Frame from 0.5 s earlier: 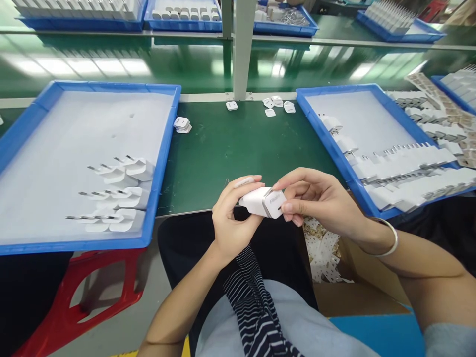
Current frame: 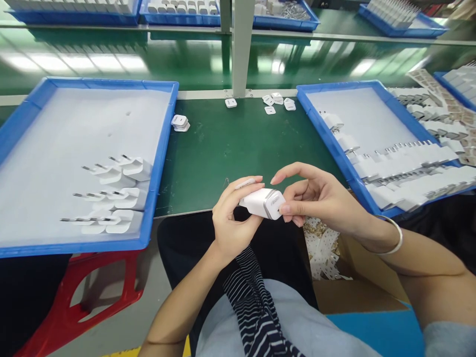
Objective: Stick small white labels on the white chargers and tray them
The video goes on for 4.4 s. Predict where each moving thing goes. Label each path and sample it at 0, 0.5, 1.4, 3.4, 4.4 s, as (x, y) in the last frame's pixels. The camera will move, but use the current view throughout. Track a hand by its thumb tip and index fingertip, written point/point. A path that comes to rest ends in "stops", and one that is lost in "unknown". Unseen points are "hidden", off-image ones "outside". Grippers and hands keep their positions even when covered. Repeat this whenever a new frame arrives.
small white label: (275, 204) (273, 210) (257, 209) hidden hidden
left hand: (266, 206)/(266, 188) (262, 206)/(266, 191) (269, 226)/(259, 196) unknown
right hand: (279, 215)/(275, 188) (275, 219)/(276, 196) (253, 230)/(248, 193) (136, 156)/(126, 151) (343, 142)/(350, 134)

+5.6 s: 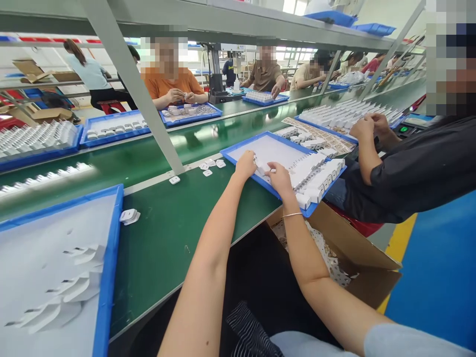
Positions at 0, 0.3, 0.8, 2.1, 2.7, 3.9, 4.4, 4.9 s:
white charger: hidden (235, 151) (191, 252) (183, 257) (195, 272) (186, 279) (189, 278) (191, 275)
white charger: hidden (266, 155) (204, 220) (197, 244) (213, 259) (201, 259) (204, 258) (204, 255)
small white label: hidden hidden hidden (170, 235) (185, 240) (203, 257) (208, 256) (208, 253)
left hand: (260, 158)/(257, 153) (241, 156)/(238, 143) (204, 241)/(194, 219) (208, 248)/(185, 228) (223, 268)/(195, 235) (206, 260)/(196, 250) stops
right hand: (268, 172)/(266, 165) (269, 162)/(269, 151) (205, 217)/(203, 207) (197, 233)/(195, 228) (196, 242)/(201, 248) (208, 262)/(216, 271) (211, 264)/(222, 270) (209, 258)/(221, 266)

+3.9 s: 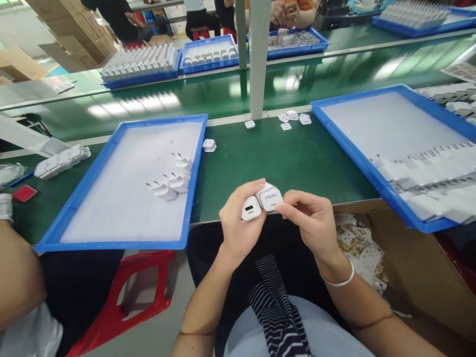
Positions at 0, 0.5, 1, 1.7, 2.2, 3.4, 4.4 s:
white charger: (250, 208) (253, 209) (254, 208) (227, 196) (237, 203) (230, 202) (249, 115)
white charger: (268, 199) (271, 200) (271, 197) (240, 185) (250, 198) (245, 194) (267, 111)
small white label: (271, 198) (274, 200) (274, 197) (240, 183) (253, 198) (247, 194) (266, 106)
left hand: (270, 202)/(267, 189) (271, 203)/(269, 190) (270, 202)/(269, 188) (252, 195)/(227, 174) (253, 205)/(245, 188) (252, 203)/(235, 177) (277, 116)/(266, 98)
right hand: (275, 205)/(281, 217) (276, 209)/(285, 218) (274, 203)/(284, 215) (248, 165)/(254, 174) (243, 122)/(252, 122) (252, 137)/(252, 130) (266, 109)/(263, 105)

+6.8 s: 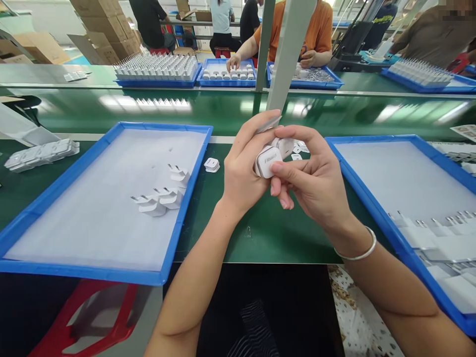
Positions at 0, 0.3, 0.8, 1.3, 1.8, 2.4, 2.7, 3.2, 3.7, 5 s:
white charger: (264, 164) (265, 164) (263, 161) (267, 165) (265, 165) (233, 213) hidden hidden hidden hidden
white charger: (285, 147) (285, 148) (286, 149) (288, 152) (289, 152) (239, 195) hidden hidden hidden hidden
left hand: (295, 154)/(286, 136) (292, 151)/(288, 138) (285, 154)/(288, 137) (288, 155)/(290, 138) (290, 157)/(290, 139) (213, 209)/(233, 191) (121, 258)/(135, 250) unknown
right hand: (271, 165)/(277, 134) (269, 164)/(276, 138) (270, 159)/(273, 139) (281, 152)/(276, 144) (281, 154)/(275, 143) (300, 183)/(288, 149) (290, 186)/(280, 168) (409, 255)/(371, 231) outside outside

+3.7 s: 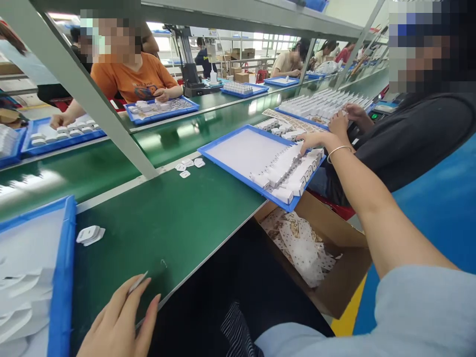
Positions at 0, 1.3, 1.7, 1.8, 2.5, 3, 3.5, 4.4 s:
white charger: hidden hidden hidden hidden (134, 190) (149, 185) (157, 196) (148, 200)
white charger: hidden hidden hidden hidden (144, 181) (169, 178) (170, 185) (165, 189)
left hand: (153, 312)/(158, 291) (164, 294)/(161, 278) (165, 279)/(161, 261) (173, 256)/(169, 239) (151, 188)/(137, 173) (168, 189)/(151, 187) (179, 198)/(174, 183) (161, 196)/(171, 177)
right hand: (300, 154)/(293, 143) (299, 156)/(288, 145) (294, 141)/(291, 128) (281, 137)/(276, 123) (152, 198)/(136, 177) (166, 190)/(170, 181) (167, 199)/(161, 184) (165, 182)/(176, 183)

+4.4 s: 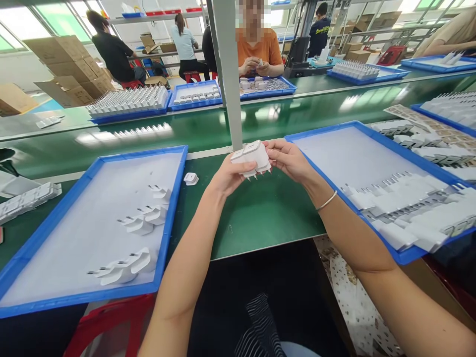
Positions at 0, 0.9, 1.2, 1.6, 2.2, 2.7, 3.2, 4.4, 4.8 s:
white charger: (260, 159) (265, 161) (270, 159) (272, 158) (272, 158) (264, 148) (259, 149) (261, 153) (262, 152)
small white label: hidden hidden hidden hidden hidden (281, 135) (263, 150) stops
left hand: (261, 165)/(267, 149) (269, 178)/(273, 148) (277, 175)/(275, 155) (280, 176)/(275, 153) (279, 174)/(274, 146) (270, 160)/(264, 142) (265, 157)/(262, 139) (264, 159)/(265, 146) (265, 160)/(264, 146)
right hand: (265, 152)/(267, 157) (264, 146)/(263, 155) (266, 145)/(262, 151) (271, 146)/(269, 153) (270, 148)/(273, 150) (280, 137)/(285, 148) (267, 150)/(273, 160) (263, 154)/(273, 163) (262, 153)/(273, 162)

